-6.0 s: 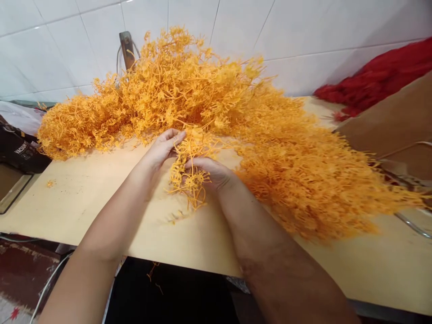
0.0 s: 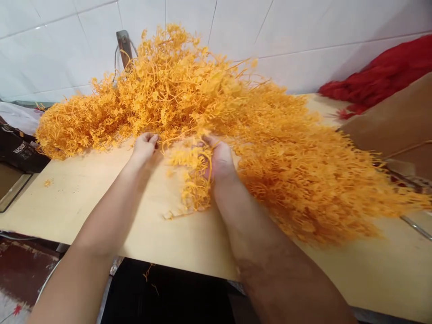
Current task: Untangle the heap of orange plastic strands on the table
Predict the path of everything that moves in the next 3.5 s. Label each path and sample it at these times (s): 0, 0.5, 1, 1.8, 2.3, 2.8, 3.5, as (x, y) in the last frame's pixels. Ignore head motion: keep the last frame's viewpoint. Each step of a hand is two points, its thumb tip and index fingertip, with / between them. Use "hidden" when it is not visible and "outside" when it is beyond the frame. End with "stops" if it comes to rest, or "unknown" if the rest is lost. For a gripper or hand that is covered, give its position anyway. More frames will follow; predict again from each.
tangled bunch of orange plastic strands: (194, 175) (190, 184) (184, 185) (208, 181) (210, 178) (198, 185) (191, 188)
left hand: (158, 136)/(159, 140) (185, 146)/(181, 148) (162, 137)/(158, 141) (180, 159)/(182, 161) (184, 147)/(190, 164) (167, 149)/(166, 152) (171, 156)/(169, 159)
right hand: (198, 129)/(199, 145) (180, 145)/(181, 144) unknown

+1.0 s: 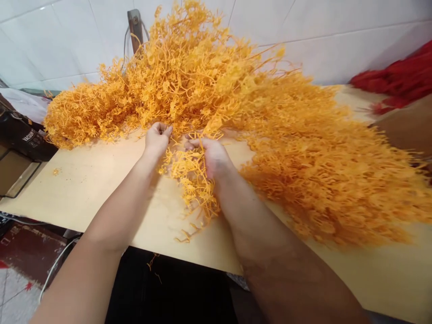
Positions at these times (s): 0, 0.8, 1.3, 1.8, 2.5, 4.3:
tangled bunch of orange plastic strands: (192, 178) (220, 175) (223, 172) (209, 179) (201, 181) hidden
left hand: (171, 127)/(167, 132) (190, 151)/(191, 154) (196, 138)/(201, 156) (177, 140)/(175, 143) (180, 148)/(178, 151) (222, 119)/(223, 92)

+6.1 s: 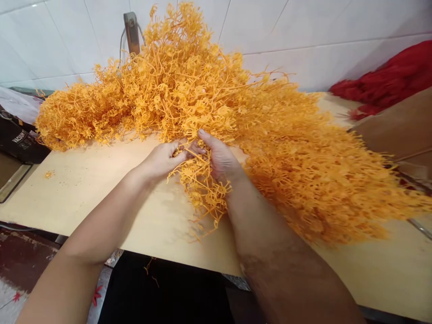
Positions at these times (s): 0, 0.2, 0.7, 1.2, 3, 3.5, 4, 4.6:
tangled bunch of orange plastic strands: (202, 183) (201, 182) (200, 184) (194, 177) hidden (199, 180) (199, 179) (187, 175)
left hand: (188, 154)/(197, 156) (187, 155)/(189, 160) (191, 161)/(180, 167) (179, 146)/(183, 156) (415, 96)/(375, 119) (191, 165)/(181, 157) (187, 160)/(173, 166) (176, 153)/(173, 157)
right hand: (196, 129)/(193, 142) (194, 133)/(189, 135) (187, 137)/(192, 137) (192, 136)/(193, 130) unknown

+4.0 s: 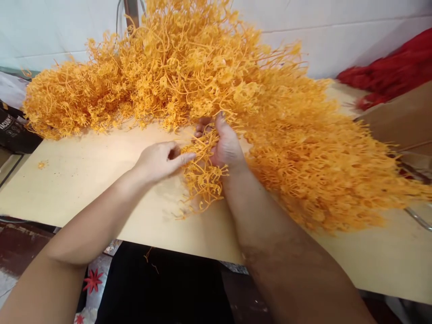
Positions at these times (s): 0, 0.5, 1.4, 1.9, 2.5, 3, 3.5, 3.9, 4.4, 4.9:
tangled bunch of orange plastic strands: (203, 169) (191, 164) (173, 149) (176, 148) (172, 148) (178, 164) (185, 167) (185, 166) (180, 166) (181, 168)
left hand: (192, 149)/(176, 156) (179, 142)/(176, 146) (144, 108)/(143, 129) (136, 112)/(137, 134) (150, 130)/(147, 137) (159, 134)/(158, 140) (131, 127)/(133, 129) (178, 145)/(169, 149) (155, 130)/(157, 138) (136, 133)/(136, 132)
right hand: (218, 106)/(204, 123) (200, 118)/(196, 126) unknown

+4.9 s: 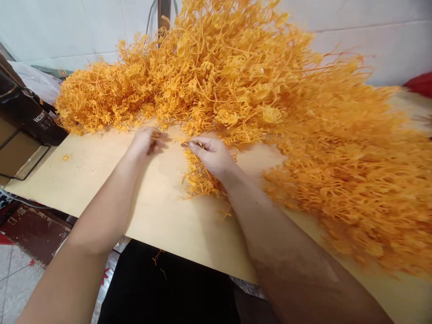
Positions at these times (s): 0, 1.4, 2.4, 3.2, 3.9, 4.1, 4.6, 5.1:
tangled bunch of orange plastic strands: (201, 173) (208, 177) (203, 166) (200, 169) (226, 170) (227, 168) (248, 168) (234, 172)
right hand: (187, 144)/(184, 150) (196, 141)/(199, 151) (204, 135)/(206, 142) (186, 148)/(197, 141) (218, 135)/(217, 133) (226, 135)/(224, 132) (248, 128)/(246, 129) (234, 132)/(229, 136)

